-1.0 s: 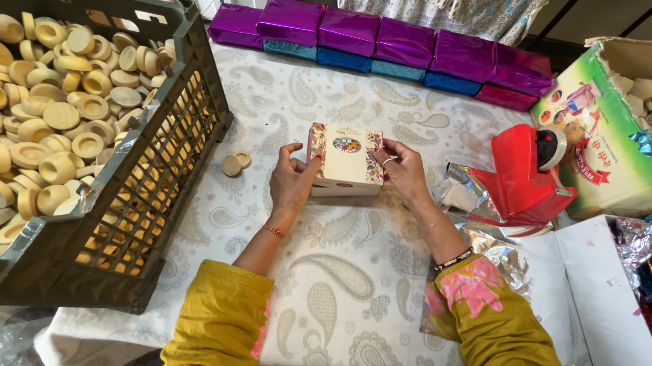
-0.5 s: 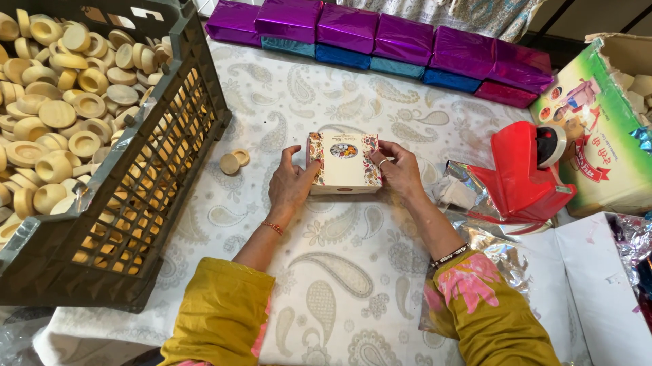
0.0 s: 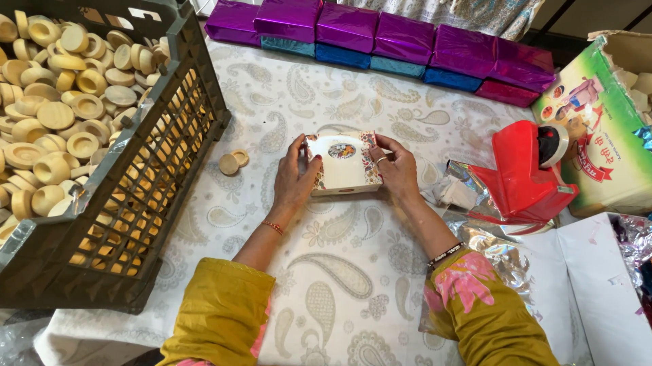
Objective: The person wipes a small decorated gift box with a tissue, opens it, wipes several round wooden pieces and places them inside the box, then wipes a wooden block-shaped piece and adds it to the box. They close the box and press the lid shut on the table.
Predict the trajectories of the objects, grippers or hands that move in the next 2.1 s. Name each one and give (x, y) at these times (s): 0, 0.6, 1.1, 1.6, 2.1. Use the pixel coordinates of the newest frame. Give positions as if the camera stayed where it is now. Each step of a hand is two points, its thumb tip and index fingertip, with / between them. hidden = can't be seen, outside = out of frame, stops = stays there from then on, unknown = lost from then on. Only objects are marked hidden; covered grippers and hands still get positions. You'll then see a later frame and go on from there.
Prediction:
small cream floral gift box: (342, 164) (344, 173) (345, 180) (345, 183) (347, 186)
left hand: (319, 159)/(301, 136) (312, 155)/(312, 145) (312, 157)/(318, 154) (314, 158)/(321, 160) (315, 159)/(320, 160)
right hand: (372, 148)/(375, 136) (373, 152)/(371, 139) (370, 155)/(365, 143) (371, 154)/(365, 145) (373, 153)/(368, 147)

